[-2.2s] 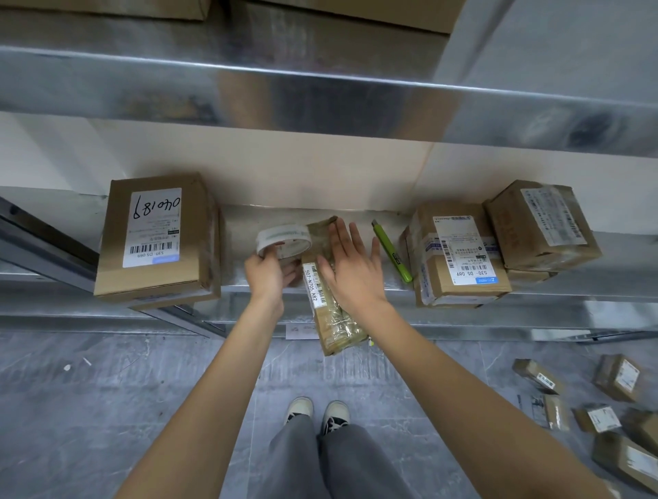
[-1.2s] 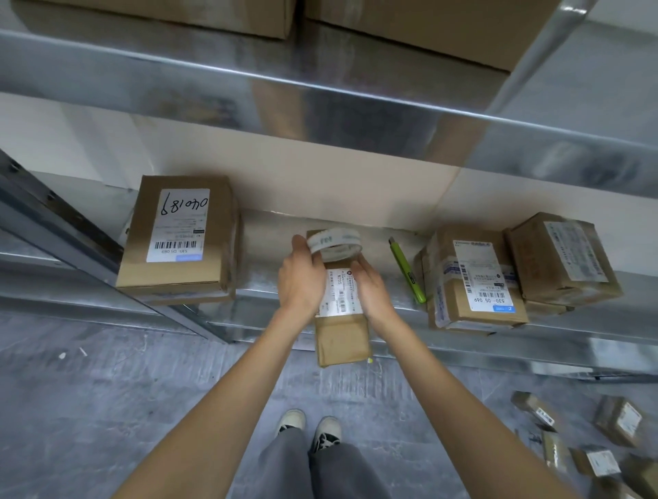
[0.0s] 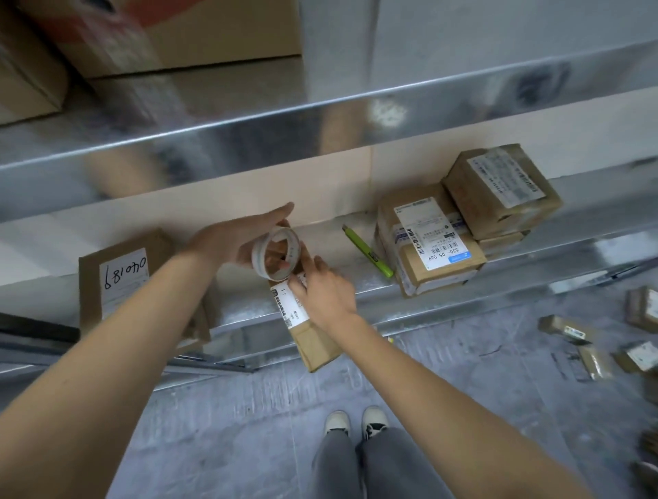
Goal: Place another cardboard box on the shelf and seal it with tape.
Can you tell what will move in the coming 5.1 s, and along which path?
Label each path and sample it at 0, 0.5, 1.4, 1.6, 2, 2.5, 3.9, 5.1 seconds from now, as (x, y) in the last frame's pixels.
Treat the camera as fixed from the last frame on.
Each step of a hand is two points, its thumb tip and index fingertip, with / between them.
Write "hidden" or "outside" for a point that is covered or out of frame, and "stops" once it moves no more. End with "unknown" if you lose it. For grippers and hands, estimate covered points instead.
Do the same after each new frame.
long cardboard box with white label: (306, 312) (303, 310) (306, 309) (306, 309) (302, 302) (301, 302) (303, 303) (311, 284)
roll of clear tape: (276, 254) (273, 263) (266, 269) (263, 271) (261, 271) (260, 271) (257, 271) (218, 281)
green utility knife: (368, 252) (368, 252) (368, 252) (368, 252) (356, 243) (320, 247) hidden (288, 266)
left hand: (297, 210)/(290, 239) (295, 229)/(304, 244) (296, 246)/(282, 265) (287, 253)/(282, 262) (287, 250)/(282, 264) (287, 247)/(284, 265) (281, 245)/(281, 265) (242, 274)/(219, 261)
right hand: (293, 273)/(304, 242) (290, 271)/(301, 238) (288, 272)/(300, 239) (288, 271)/(301, 241) (364, 254)/(364, 228) (325, 244)/(319, 241) (296, 261)/(305, 235) (282, 297)/(284, 267)

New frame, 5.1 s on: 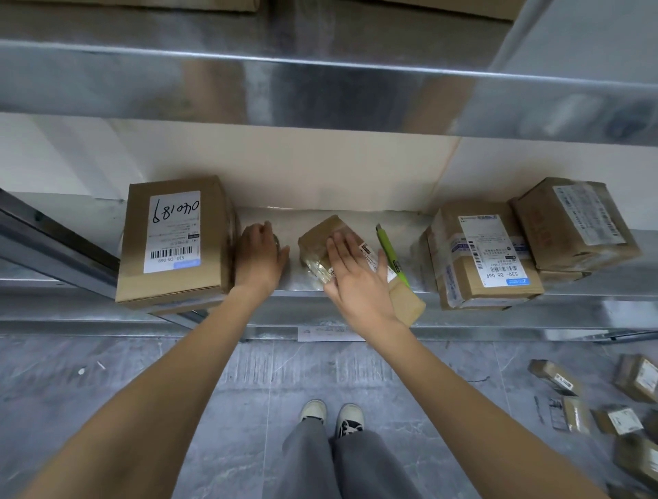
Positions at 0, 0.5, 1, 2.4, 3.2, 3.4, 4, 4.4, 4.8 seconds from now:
long cardboard box with white label: (360, 272) (377, 262) (377, 263) (377, 268) (373, 281) (372, 284) (375, 297) (379, 288) (380, 293)
left hand: (286, 244)/(265, 226) (317, 244)/(325, 239) (314, 242)/(325, 243) (318, 228)/(329, 227) (312, 250)/(323, 271) (310, 255)/(324, 257) (314, 262)/(314, 252) (315, 262)/(324, 253) (314, 257)/(320, 245)
right hand: (330, 278)/(334, 248) (340, 284)/(339, 234) (334, 319)/(330, 264) (344, 295)/(328, 261) (322, 276)/(328, 244) (317, 320)/(327, 274) (359, 273)/(363, 266) (321, 299)/(339, 255) (424, 319)/(451, 294)

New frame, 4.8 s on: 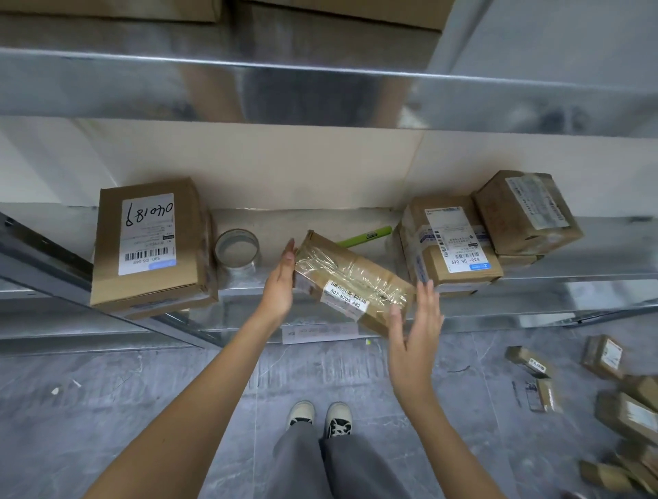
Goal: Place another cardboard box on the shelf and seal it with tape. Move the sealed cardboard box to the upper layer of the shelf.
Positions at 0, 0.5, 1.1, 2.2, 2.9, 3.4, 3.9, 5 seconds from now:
long cardboard box with white label: (354, 284) (341, 273) (399, 280) outside outside stops
cardboard box with blue-printed tape and blue-white label: (451, 245) (451, 245) (451, 245) (451, 245) (451, 245) (442, 246) (437, 248) (355, 256)
left hand: (290, 253)/(295, 242) (270, 261)/(269, 248) (252, 330)/(269, 257) outside (401, 217)/(418, 203) (434, 257)/(422, 253) (428, 251)/(413, 252) (360, 259)/(306, 226)
right hand: (394, 303)/(418, 279) (407, 274)/(409, 262) (604, 287)/(564, 235) outside (639, 179)/outside (491, 260)/(491, 269) (476, 261)/(462, 266) (410, 257)/(383, 261)

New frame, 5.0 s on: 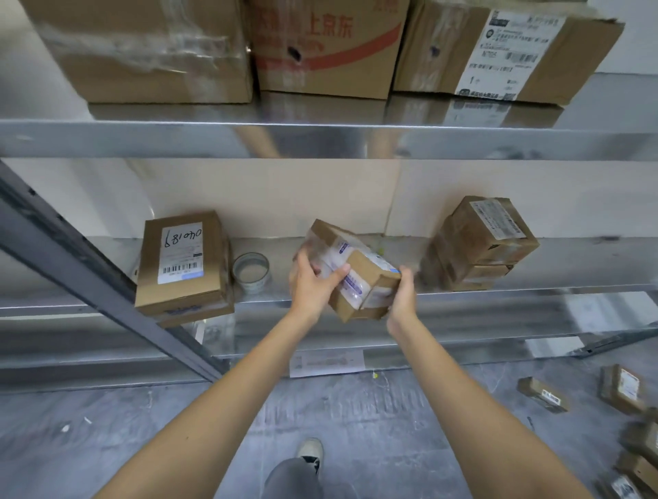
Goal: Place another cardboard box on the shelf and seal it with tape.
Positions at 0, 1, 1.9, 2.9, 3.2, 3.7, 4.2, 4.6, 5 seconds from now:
roll of clear tape: (251, 272) (251, 272) (251, 272) (251, 272) (251, 272) (254, 279) (277, 282) (284, 278) (291, 280)
green utility knife: (366, 259) (366, 259) (366, 259) (401, 259) (412, 259) (411, 265) stops
cardboard box with blue-printed tape and blue-white label: (352, 271) (326, 270) (313, 272) (320, 261) (343, 253) (338, 252) (338, 259) stops
left hand: (352, 264)/(309, 242) (277, 265)/(282, 258) (265, 268)/(265, 281) (292, 269)/(276, 268) (311, 256)/(303, 256) (247, 299)/(250, 290) (280, 291)/(283, 297) (285, 291)/(288, 295) (294, 288)/(297, 291)
right hand: (396, 266)/(375, 272) (370, 250)/(357, 265) (355, 262)/(344, 279) (422, 269)/(419, 274) (428, 267)/(428, 272) (349, 233)/(345, 225) (276, 242)/(285, 254) (281, 259)/(281, 258) (274, 260)/(282, 259)

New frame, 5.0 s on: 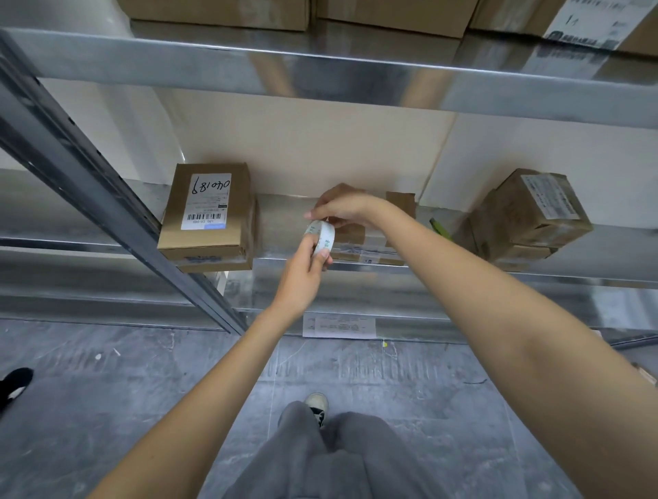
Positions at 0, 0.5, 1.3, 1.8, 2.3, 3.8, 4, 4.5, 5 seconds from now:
roll of clear tape: (320, 240) (321, 242) (319, 248) (318, 261) (331, 254) (350, 272) (349, 260) stops
left hand: (324, 248)/(327, 252) (324, 245)/(329, 252) (314, 248)/(317, 261) (336, 259)/(340, 259) (341, 252)/(353, 267) (349, 241)/(353, 270) (352, 239)/(342, 236) (344, 232)/(349, 241) (345, 232)/(350, 241)
right hand: (305, 217)/(312, 218) (307, 217)/(322, 222) (324, 233)/(322, 246) (313, 237)/(317, 239) (335, 241)/(330, 246) (353, 194)/(351, 191) (347, 189)/(345, 186) stops

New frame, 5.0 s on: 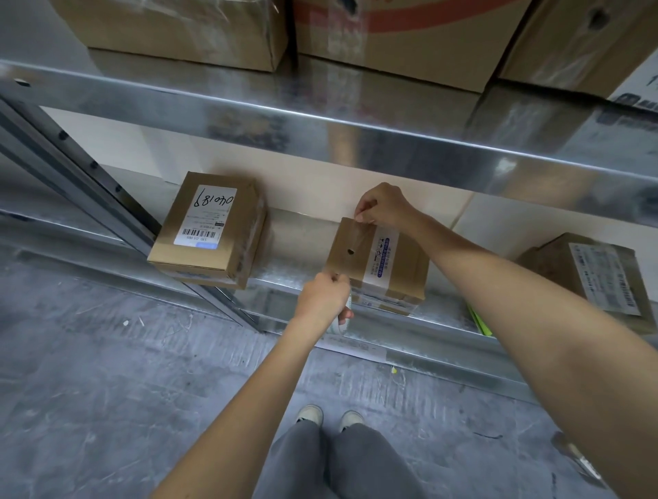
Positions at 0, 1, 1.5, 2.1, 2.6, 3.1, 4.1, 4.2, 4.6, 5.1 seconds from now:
roll of clear tape: (339, 312) (339, 307) (331, 309) (327, 305) (326, 304) (326, 305) (310, 264) (311, 245) (363, 237) (350, 234)
cardboard box with blue-printed tape and blue-white label: (377, 264) (377, 264) (377, 270) (383, 274) (384, 275) (383, 276) (359, 284) (344, 287) (358, 293) (357, 294)
left hand: (339, 275)/(346, 285) (333, 265)/(338, 282) (334, 266)/(336, 281) (330, 265)/(338, 288) (330, 262)/(337, 284) (329, 262)/(334, 282) (312, 267)/(268, 254) (306, 253)/(273, 242) (343, 241)/(347, 240) (327, 235)/(327, 223)
right hand: (358, 218)/(357, 216) (359, 218)/(363, 223) (376, 219)/(372, 224) (352, 295)/(339, 258) (358, 279)/(359, 237) (361, 272)/(367, 228) (345, 282)/(354, 228) (339, 271)/(351, 226) (375, 259)/(377, 235) (373, 262)/(366, 235)

